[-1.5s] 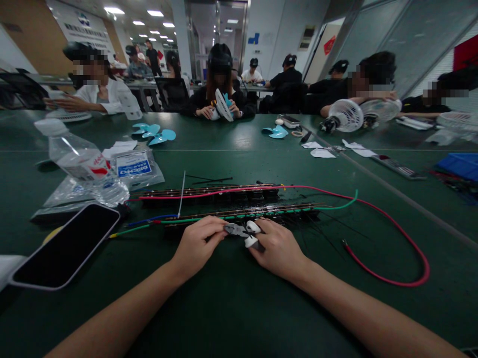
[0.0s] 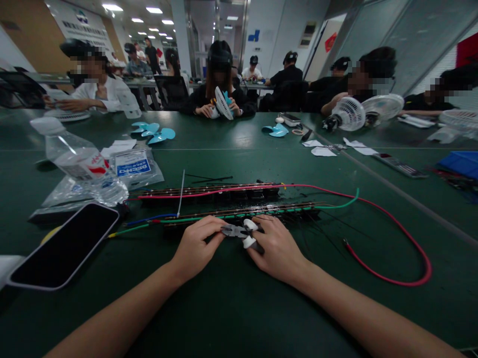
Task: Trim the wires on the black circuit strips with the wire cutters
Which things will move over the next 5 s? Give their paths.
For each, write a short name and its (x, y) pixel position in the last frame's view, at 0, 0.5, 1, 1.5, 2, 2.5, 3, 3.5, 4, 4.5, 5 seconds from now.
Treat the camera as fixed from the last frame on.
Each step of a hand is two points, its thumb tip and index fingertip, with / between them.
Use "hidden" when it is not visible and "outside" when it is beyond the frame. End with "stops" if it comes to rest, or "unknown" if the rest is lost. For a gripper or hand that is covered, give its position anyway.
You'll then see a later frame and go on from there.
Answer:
left hand: (225, 231)/(233, 231) (225, 231)/(232, 232) (226, 231)/(232, 232) (223, 224)/(228, 227) (225, 224)/(227, 227) (226, 229)/(229, 230) (223, 232)/(225, 235) (220, 230)/(224, 232) stops
right hand: (248, 242)/(248, 238) (248, 242)/(250, 241) (252, 242)/(257, 246) (256, 243)/(254, 240) (256, 243)/(256, 239) (254, 246)/(252, 241) (251, 247)/(246, 235) stops

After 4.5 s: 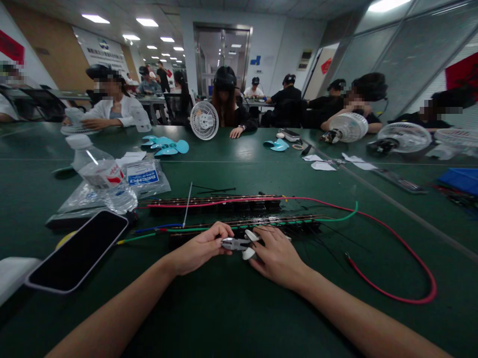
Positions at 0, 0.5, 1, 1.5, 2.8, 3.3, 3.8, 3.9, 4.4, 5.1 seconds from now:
left hand: (226, 241)/(225, 242) (226, 238)/(225, 239) (229, 240)/(227, 239) (228, 237)/(228, 238) (232, 240)/(228, 242) (232, 241)/(230, 244) (228, 236)/(230, 235) stops

